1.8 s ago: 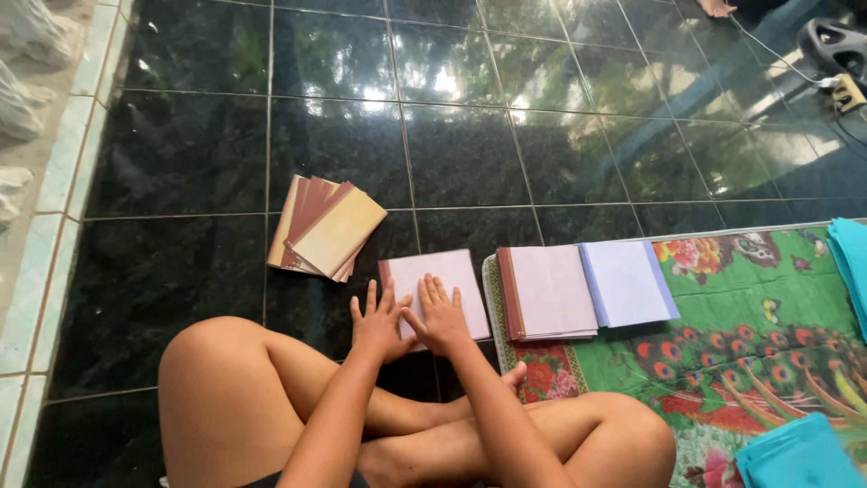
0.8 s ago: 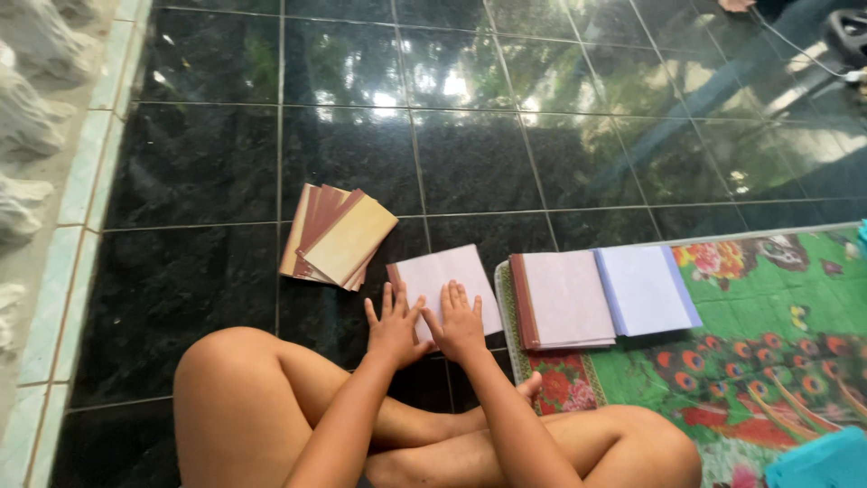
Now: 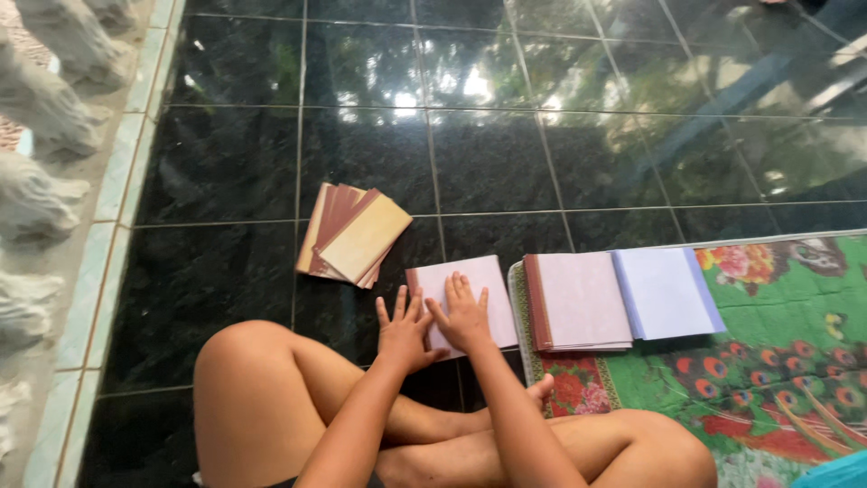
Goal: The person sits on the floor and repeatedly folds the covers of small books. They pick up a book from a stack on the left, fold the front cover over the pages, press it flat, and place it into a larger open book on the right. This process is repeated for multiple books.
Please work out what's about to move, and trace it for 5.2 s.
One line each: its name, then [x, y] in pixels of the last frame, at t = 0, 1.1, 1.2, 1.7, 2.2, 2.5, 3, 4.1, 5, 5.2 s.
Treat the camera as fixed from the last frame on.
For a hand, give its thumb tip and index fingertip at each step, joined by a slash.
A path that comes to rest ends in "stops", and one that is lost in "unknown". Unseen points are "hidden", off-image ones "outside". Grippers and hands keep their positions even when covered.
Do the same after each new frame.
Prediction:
folded card, tan and maroon with pale pink inside: [462, 305] [445, 302] [444, 303] [457, 298] [537, 314] [554, 302] [573, 297] stops
folded card, tan and maroon with pale pink inside: [363, 236] [363, 236] [363, 236] [363, 236] [363, 236] [363, 236] [363, 236] [419, 270] [460, 310] [455, 303]
folded card, tan and maroon with pale pink inside: hidden hidden hidden hidden hidden hidden hidden [401, 274] [383, 274] [384, 281]
left hand: [446, 353]/[437, 307] [448, 354]/[423, 301] [451, 362]/[424, 300] [450, 369]/[437, 300] [490, 361]/[495, 319] [491, 363]/[499, 325] [489, 353]/[488, 318] [436, 318]/[429, 311] [416, 306]/[393, 280] [441, 295]/[441, 291]
right hand: [427, 300]/[447, 279] [474, 299]/[504, 296] [468, 301]/[499, 297] [500, 305]/[498, 297] [570, 298]/[602, 289] [535, 301]/[583, 289] [552, 292]/[603, 283] [429, 301]/[444, 286] [442, 309]/[482, 287] [435, 307]/[475, 281]

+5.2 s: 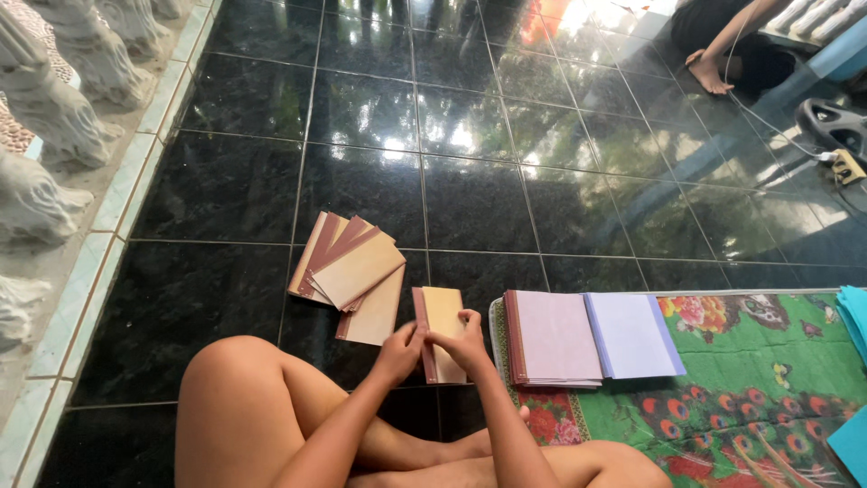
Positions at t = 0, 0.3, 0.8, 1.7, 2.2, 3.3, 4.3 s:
folded card, tan and maroon with pale pink inside: [442, 332] [442, 338] [449, 349] [448, 343] [449, 330] [450, 319] [450, 322]
left hand: [429, 324]/[428, 321] [416, 330]/[418, 326] [422, 363]/[420, 331] [421, 353]/[418, 327] [431, 351]/[410, 316] stops
right hand: [423, 335]/[461, 313] [453, 330]/[469, 316] [423, 344]/[428, 323] [416, 350]/[441, 320] [429, 351]/[457, 337] [431, 331]/[450, 315] [430, 319]/[450, 295]

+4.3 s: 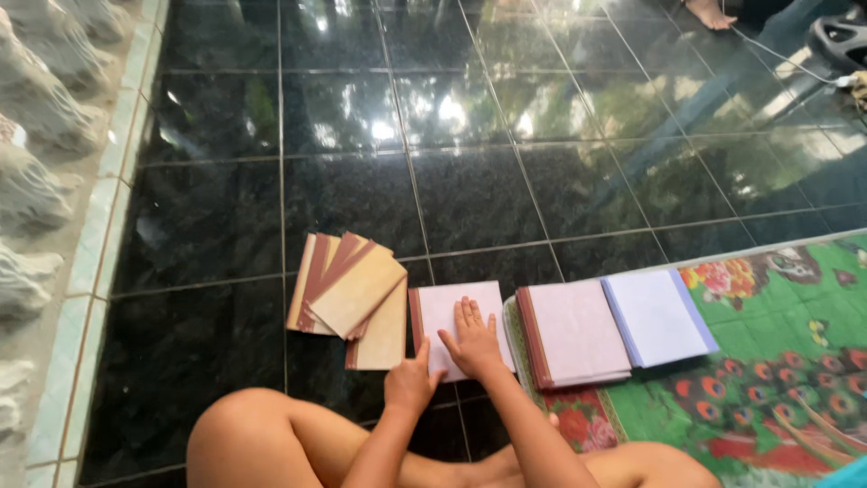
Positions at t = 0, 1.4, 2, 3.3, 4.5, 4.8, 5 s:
folded card, tan and maroon with pale pink inside: [462, 332] [447, 342] [539, 332] [577, 330] stops
folded card, tan and maroon with pale pink inside: [379, 332] [379, 332] [379, 332] [426, 336] [435, 329] [454, 327] [454, 327]
left hand: [444, 372]/[425, 336] [440, 394]/[420, 345] [452, 383]/[444, 343] [445, 381]/[444, 350] [428, 393]/[422, 349] [437, 383]/[421, 348] [435, 375]/[421, 348]
right hand: [440, 332]/[458, 302] [461, 351]/[477, 347] [560, 336]/[591, 332] [442, 355]/[445, 337] [450, 365]/[467, 332] [490, 348]/[486, 322] [483, 357]/[488, 330]

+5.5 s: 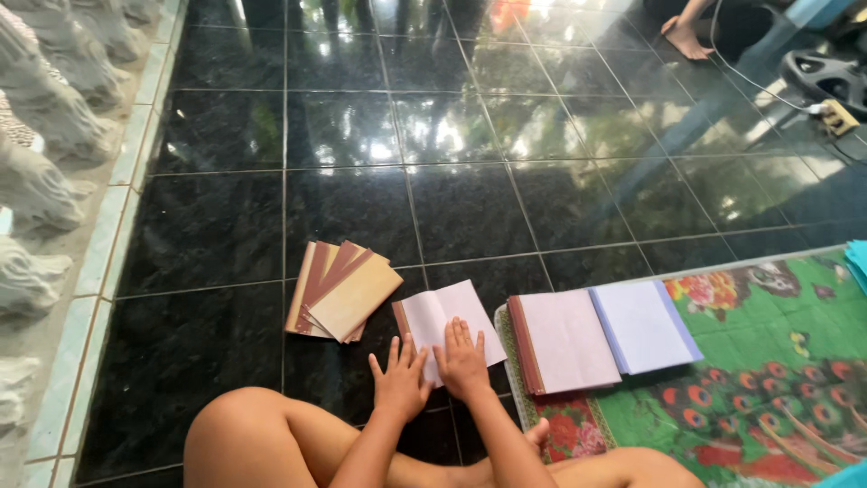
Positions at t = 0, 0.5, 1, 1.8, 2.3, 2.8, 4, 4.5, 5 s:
right hand: [434, 348]/[448, 322] [435, 324]/[446, 302] [424, 323]/[436, 298] [441, 383]/[471, 364] [430, 361]/[454, 335] [416, 328]/[436, 296] [424, 376]/[456, 351] [426, 386]/[463, 372] [422, 376]/[462, 358]

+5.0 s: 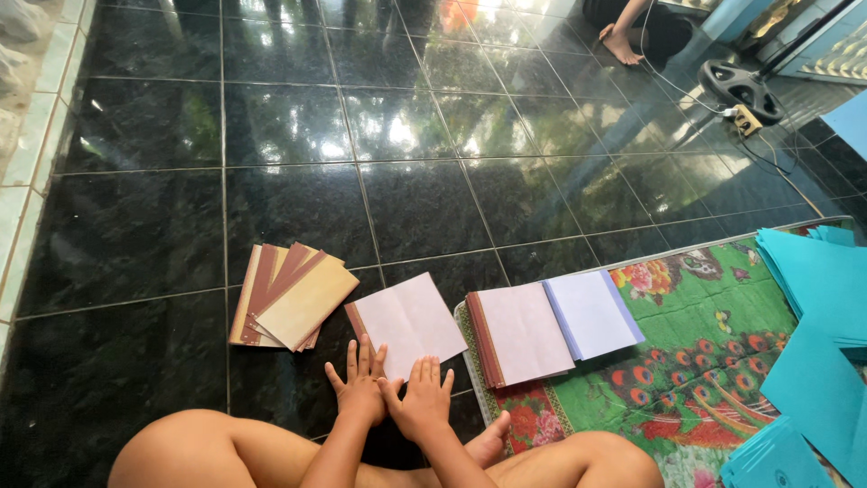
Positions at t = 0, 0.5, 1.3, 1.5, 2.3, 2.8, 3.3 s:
folded card, tan and maroon with pale pink inside: [406, 327] [407, 326] [406, 326] [408, 329] [408, 354] stops
left hand: [401, 378]/[382, 345] [401, 377]/[378, 343] [397, 381]/[379, 347] [394, 384]/[383, 347] [393, 407]/[386, 365] stops
right hand: [381, 381]/[421, 359] [377, 338]/[403, 308] [382, 349]/[407, 316] [395, 382]/[421, 344] [438, 363]/[463, 348] [434, 366]/[457, 350] [429, 367]/[453, 351]

